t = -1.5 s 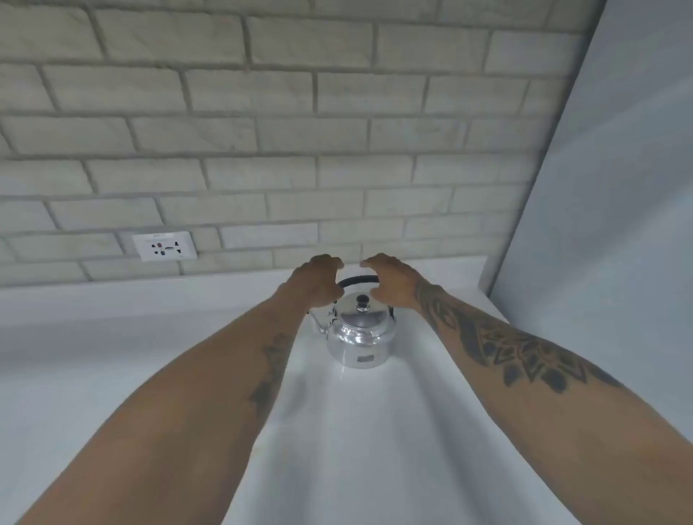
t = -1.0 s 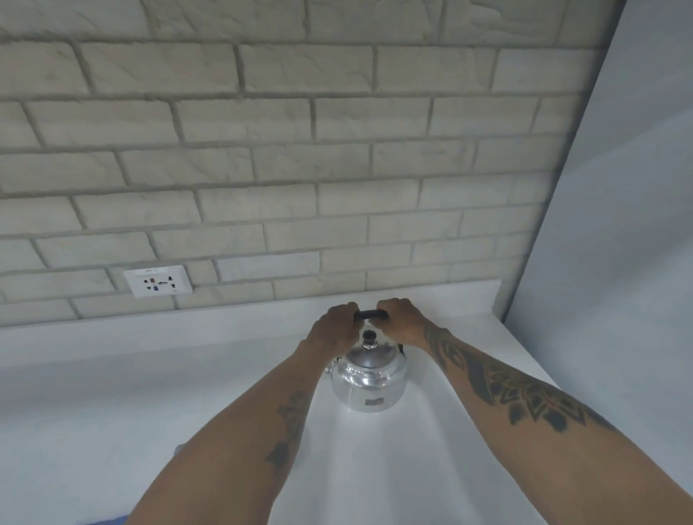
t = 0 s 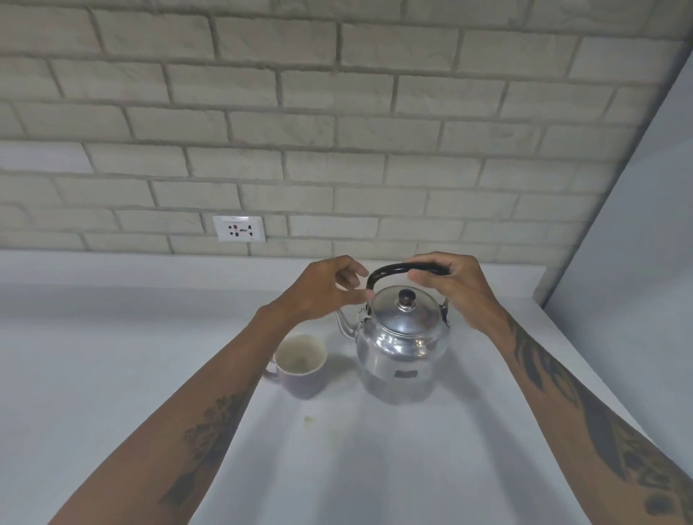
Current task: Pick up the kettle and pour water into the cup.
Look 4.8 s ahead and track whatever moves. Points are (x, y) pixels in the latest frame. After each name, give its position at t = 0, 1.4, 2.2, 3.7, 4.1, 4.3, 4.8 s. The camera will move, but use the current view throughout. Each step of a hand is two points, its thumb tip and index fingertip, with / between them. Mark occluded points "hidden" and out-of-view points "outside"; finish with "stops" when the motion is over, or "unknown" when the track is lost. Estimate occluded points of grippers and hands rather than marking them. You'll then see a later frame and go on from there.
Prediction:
silver kettle with black handle: (402, 338) (392, 336) (393, 328) (394, 320) (396, 346) (397, 355) (415, 323)
left hand: (372, 296)/(365, 280) (292, 382)/(295, 349) (292, 381)/(294, 350) (290, 383)/(294, 349) (290, 382)/(294, 350) (287, 386)/(286, 339) (397, 272)/(399, 250)
right hand: (412, 276)/(407, 263) (339, 284)/(330, 281) (334, 280)/(327, 276) (329, 276)/(322, 272) (365, 287)/(357, 279) (387, 288)/(378, 277) (425, 254)/(419, 247)

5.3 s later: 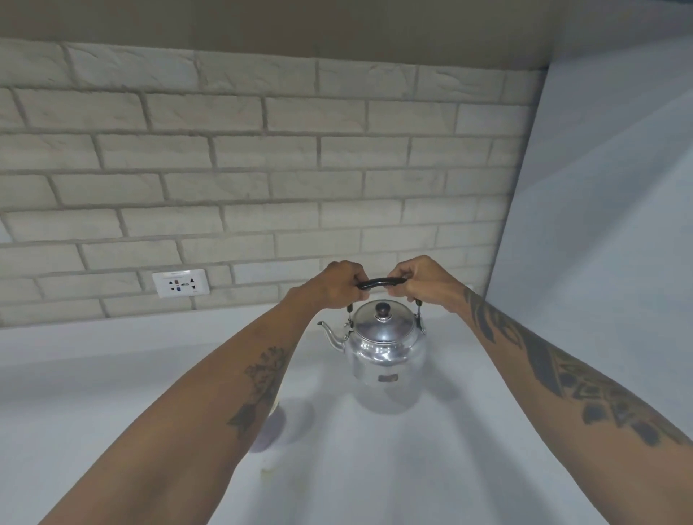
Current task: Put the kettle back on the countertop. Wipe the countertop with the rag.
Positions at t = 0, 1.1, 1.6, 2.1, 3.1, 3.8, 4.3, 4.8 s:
folded blue rag: outside outside outside outside outside outside (346, 524) (339, 519)
left hand: (367, 294)/(365, 288) (362, 305)/(367, 302) (352, 309)/(353, 292) (252, 363)/(237, 328) outside outside outside outside
right hand: (390, 293)/(388, 290) (391, 303)/(387, 304) (388, 304)/(379, 294) (277, 336)/(273, 307) (145, 491)/(147, 481) (259, 470)/(263, 468) (374, 456)/(361, 445) (332, 502)/(353, 469)

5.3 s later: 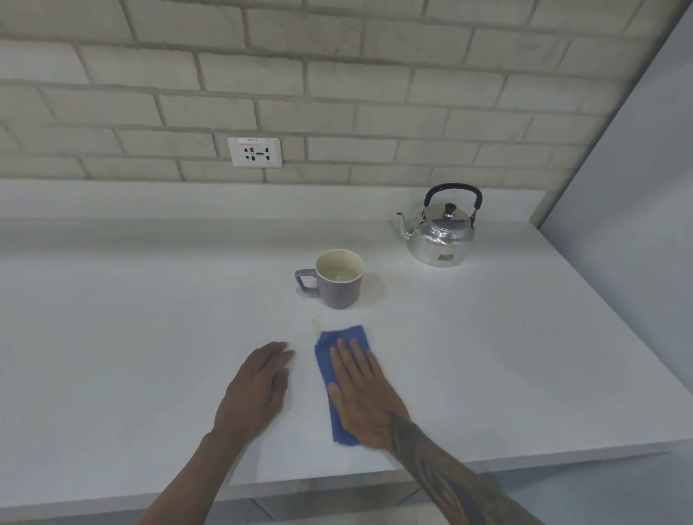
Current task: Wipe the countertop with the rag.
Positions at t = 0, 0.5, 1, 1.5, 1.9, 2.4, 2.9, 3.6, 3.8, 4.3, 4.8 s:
folded blue rag: (345, 383) (339, 363) (368, 375) (397, 387) (321, 363) (392, 329) (407, 366) (413, 366) (400, 358) (262, 353) (230, 371)
left hand: (279, 373)/(288, 353) (279, 373)/(288, 353) (281, 371)/(291, 354) (280, 371)/(290, 352) (282, 371)/(285, 348) (283, 370)/(286, 346) (324, 364)/(323, 344) (408, 385)/(383, 377) (389, 381)/(374, 376) (256, 385)/(231, 378) (212, 405)/(192, 392)
right hand: (336, 381)/(342, 362) (326, 352)/(337, 338) unknown

